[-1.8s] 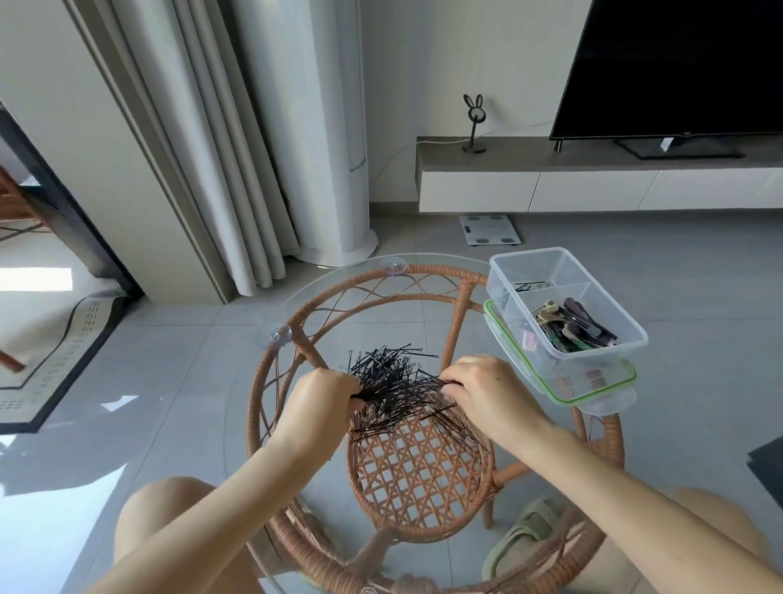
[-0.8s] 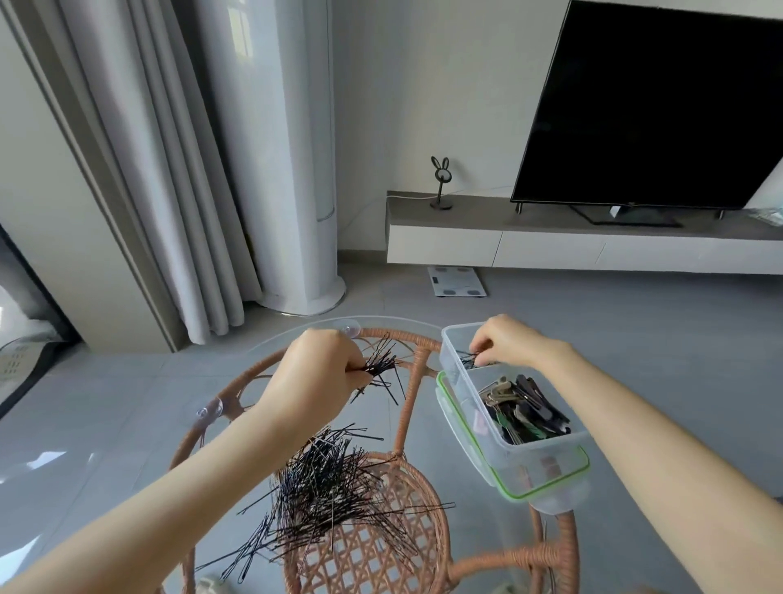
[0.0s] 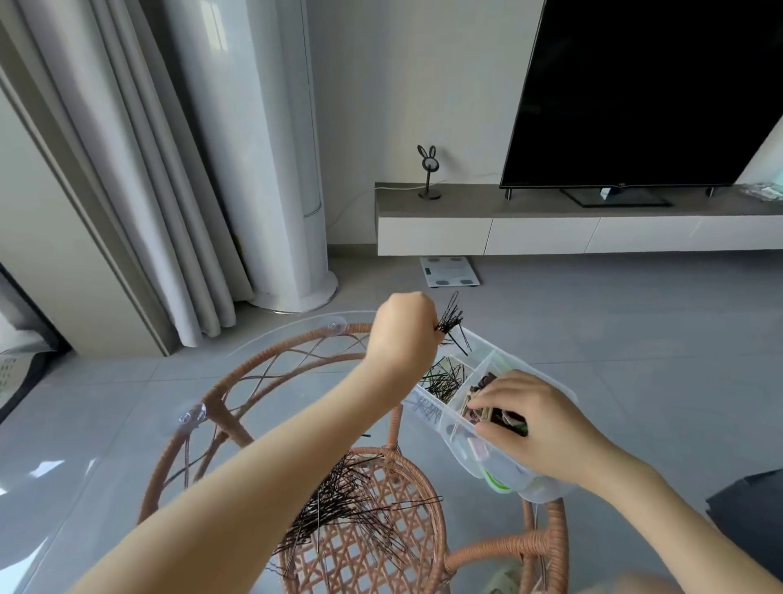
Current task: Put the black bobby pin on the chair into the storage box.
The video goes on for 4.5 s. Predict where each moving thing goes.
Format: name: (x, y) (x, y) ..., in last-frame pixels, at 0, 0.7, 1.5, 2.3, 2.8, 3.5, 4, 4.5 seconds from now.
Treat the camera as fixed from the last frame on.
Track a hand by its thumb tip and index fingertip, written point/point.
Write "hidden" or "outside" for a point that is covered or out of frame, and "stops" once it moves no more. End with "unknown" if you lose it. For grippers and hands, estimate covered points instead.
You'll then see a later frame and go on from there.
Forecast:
bunch of black bobby pins: (333, 496) (333, 496) (306, 487) (292, 489) (294, 479) (301, 480) (292, 440) (292, 440)
left hand: (428, 328)/(422, 345) (446, 360)/(458, 346) (319, 540)/(279, 467) (274, 470)/(274, 468) (272, 449)/(272, 445) (288, 423)/(285, 428) (416, 346)/(426, 355) (384, 336)/(378, 350)
right hand: (471, 424)/(464, 410) (488, 431)/(479, 424) (325, 528)/(358, 474) (351, 483)/(348, 468) (407, 399)/(405, 390) (433, 365)/(441, 359) (496, 361)/(487, 379) (472, 429)/(470, 447)

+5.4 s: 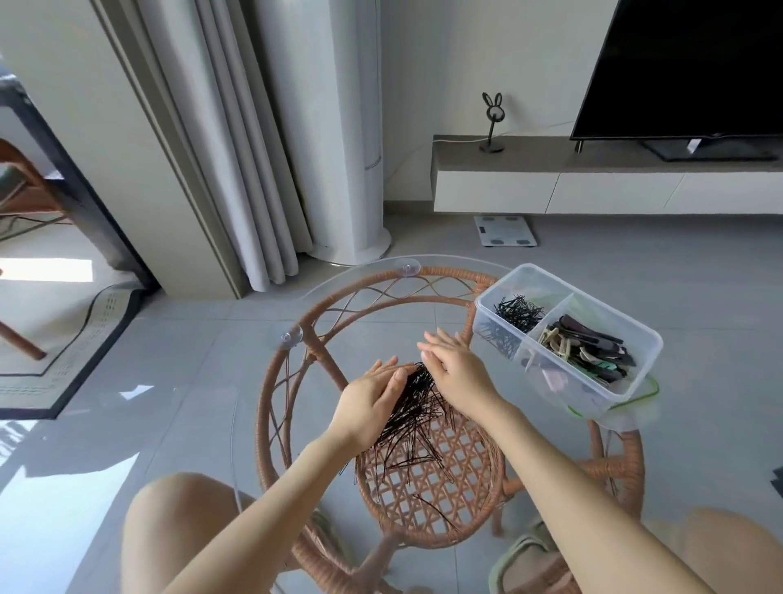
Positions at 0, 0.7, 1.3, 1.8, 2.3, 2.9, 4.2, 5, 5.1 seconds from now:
bunch of black bobby pins: (410, 408) (410, 438) (416, 432) (409, 412) (408, 415) (405, 417) (405, 417) (426, 441) (423, 437)
left hand: (401, 369)/(417, 364) (385, 363)/(402, 356) (418, 479)/(398, 376) (401, 434)/(395, 405) (367, 403)/(370, 419) (370, 368)/(375, 384) (518, 278)/(513, 289) (425, 416)/(444, 408) (413, 405)/(426, 399)
right hand: (424, 349)/(417, 340) (430, 405)/(441, 370) (412, 483)/(445, 390) (444, 446)/(433, 426) (470, 387)/(468, 376) (517, 310)/(530, 294) (581, 294)/(584, 318) (454, 403)/(437, 373) (459, 427)/(438, 396)

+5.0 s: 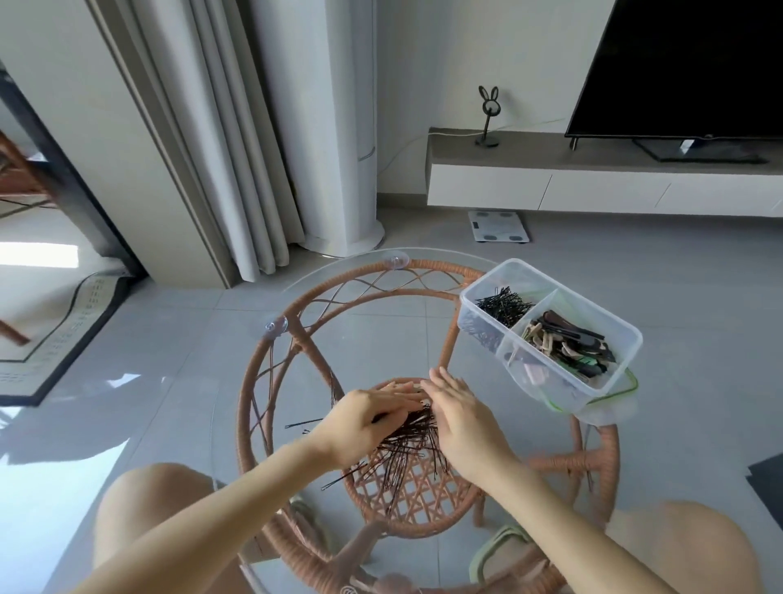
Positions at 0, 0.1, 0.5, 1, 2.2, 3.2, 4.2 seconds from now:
bunch of black bobby pins: (407, 435) (403, 430) (401, 424) (398, 418) (401, 423) (400, 432) (400, 432)
left hand: (405, 410)/(425, 402) (393, 398)/(407, 393) (373, 388)/(377, 378) (409, 430)/(363, 386) (366, 409)/(364, 411) (420, 307)/(416, 325) (498, 288)/(478, 296)
right hand: (435, 397)/(420, 367) (439, 421)/(420, 389) (434, 413)/(426, 390) (462, 421)/(443, 356) (447, 392)/(440, 390) (499, 306)/(479, 293) (512, 337)/(501, 339)

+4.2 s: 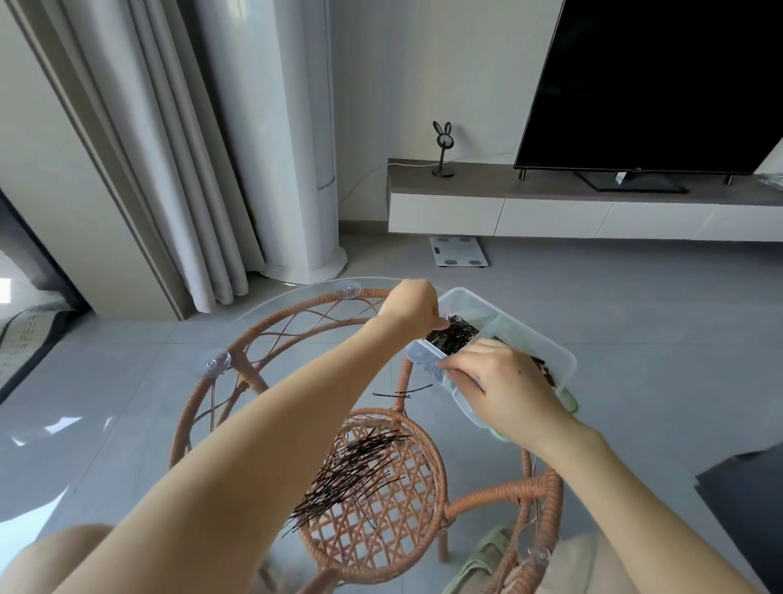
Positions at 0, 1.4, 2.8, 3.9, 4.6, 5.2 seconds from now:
bunch of black bobby pins: (349, 472) (351, 480) (372, 449) (339, 462) (310, 362) (442, 337)
left hand: (443, 317)/(424, 326) (341, 548)/(328, 426) (344, 450)/(349, 442) (316, 414)/(318, 413) (315, 369)/(311, 363) (424, 310)/(423, 311)
right hand: (450, 368)/(441, 370) (350, 541)/(389, 421) (457, 312)/(461, 308) (352, 468)/(350, 440) (376, 412)/(368, 408) (451, 325)/(466, 313)

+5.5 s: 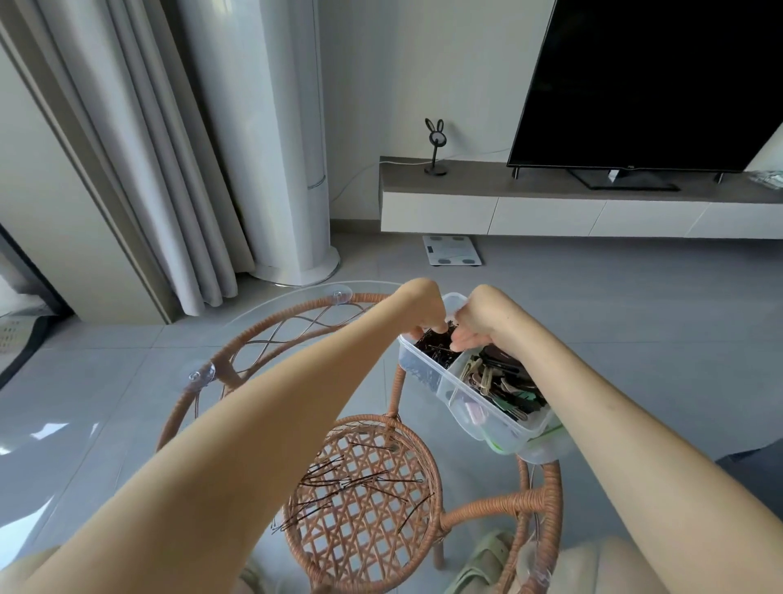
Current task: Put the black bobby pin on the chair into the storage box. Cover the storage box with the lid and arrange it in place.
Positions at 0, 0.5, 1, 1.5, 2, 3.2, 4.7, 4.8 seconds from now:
clear plastic storage box: (480, 377) (480, 377) (480, 377) (480, 377) (480, 377) (480, 377) (360, 433) (360, 432)
left hand: (441, 325)/(428, 325) (327, 492)/(312, 432) (327, 495)/(313, 439) (315, 468)/(331, 459) (318, 451)/(313, 453) (366, 444)/(370, 431) (267, 408)/(269, 436) (268, 409)/(270, 435)
right hand: (458, 319)/(457, 321) (409, 528)/(396, 440) (363, 484)/(367, 436) (401, 459)/(379, 447) (463, 337)/(465, 344) (392, 500)/(397, 493) (439, 423)/(451, 386) (473, 412)/(487, 389)

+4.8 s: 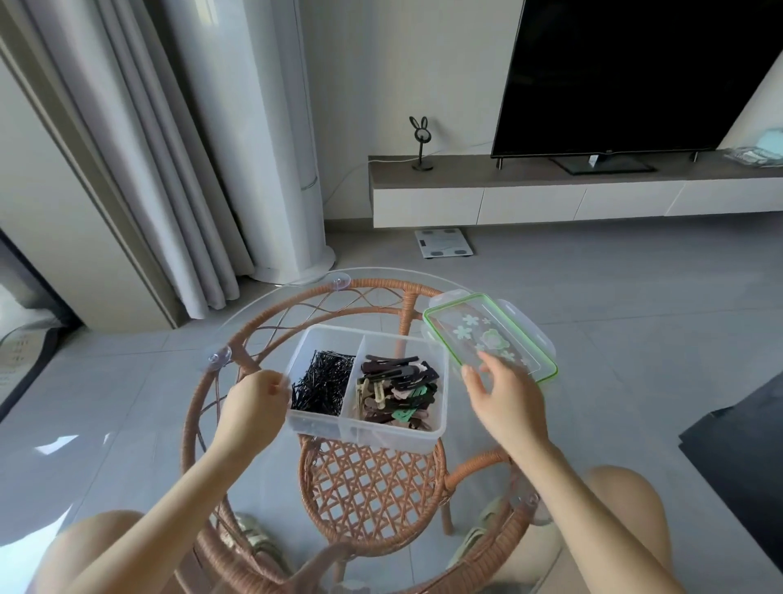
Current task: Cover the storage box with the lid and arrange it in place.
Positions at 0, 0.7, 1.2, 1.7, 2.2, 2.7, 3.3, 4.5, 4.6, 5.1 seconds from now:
clear plastic storage box: (366, 386) (362, 397) (355, 409) (355, 409) (355, 409) (355, 407) (357, 400) (331, 410) stops
green-rimmed lid with flower print: (489, 340) (490, 350) (483, 272) (351, 376) (349, 390) (348, 390) (345, 382) (310, 398) stops
left hand: (283, 377)/(287, 398) (281, 392)/(281, 410) (284, 336)/(291, 329) (287, 364)/(274, 379) (285, 383)/(279, 402) (283, 383)/(276, 395) (288, 360)/(266, 403) (314, 407)/(262, 451) (311, 402)/(273, 458) (294, 396)/(280, 450)
right hand: (464, 368)/(476, 349) (499, 421)/(512, 406) (581, 222)/(579, 237) (444, 316)/(446, 331) (439, 320)/(453, 346) (432, 334)/(440, 322) (428, 368)/(458, 404) (404, 370)/(436, 375) (388, 377)/(423, 398) (381, 379)/(416, 414)

